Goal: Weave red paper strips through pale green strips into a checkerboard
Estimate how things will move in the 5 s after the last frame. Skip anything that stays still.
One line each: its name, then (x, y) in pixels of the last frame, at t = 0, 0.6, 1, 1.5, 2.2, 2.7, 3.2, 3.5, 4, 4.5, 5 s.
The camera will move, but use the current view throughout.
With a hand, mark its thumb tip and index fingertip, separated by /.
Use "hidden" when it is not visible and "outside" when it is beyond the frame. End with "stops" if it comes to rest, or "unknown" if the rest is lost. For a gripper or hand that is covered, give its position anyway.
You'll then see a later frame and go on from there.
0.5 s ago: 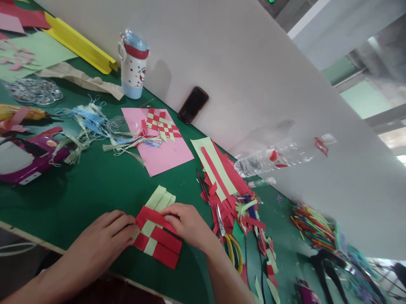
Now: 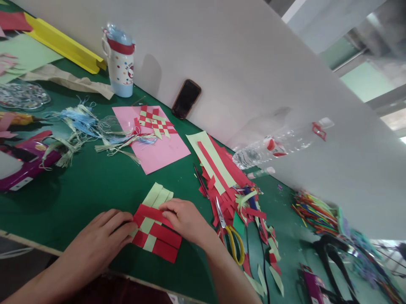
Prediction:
red paper strip: (157, 216) (163, 207) (167, 205) (175, 198) (161, 202) (172, 204) (171, 205) (168, 207) (161, 211) (159, 213) (157, 221)
left hand: (129, 233)/(137, 231) (140, 211)/(142, 201) (146, 202)/(143, 200) (139, 207)/(140, 212) (134, 214)/(143, 217) (130, 223)/(142, 222) (129, 224)/(144, 223) (128, 225)/(144, 223) (130, 218)/(143, 219) (137, 218)/(141, 216) (132, 217)/(136, 200)
right hand: (163, 212)/(155, 211) (168, 202)/(161, 199) (172, 200)/(166, 197) (179, 192)/(175, 189) (166, 195)/(163, 191) (174, 197)/(172, 195) (172, 199)/(170, 197) (169, 201)/(166, 201) (166, 206)/(160, 205) (162, 211)/(155, 210) (159, 215)/(151, 217)

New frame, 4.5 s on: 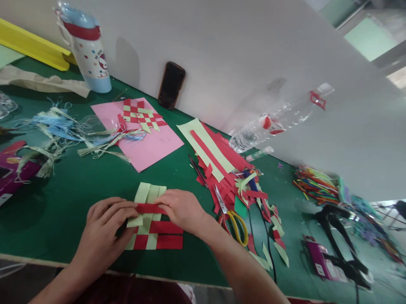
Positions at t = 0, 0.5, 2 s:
red paper strip: (156, 209) (156, 217) (158, 221)
left hand: (133, 217)/(137, 215) (128, 217)/(129, 199) (138, 243)/(146, 226)
right hand: (159, 207)/(152, 207) (158, 211)/(149, 214) (159, 217)/(153, 211)

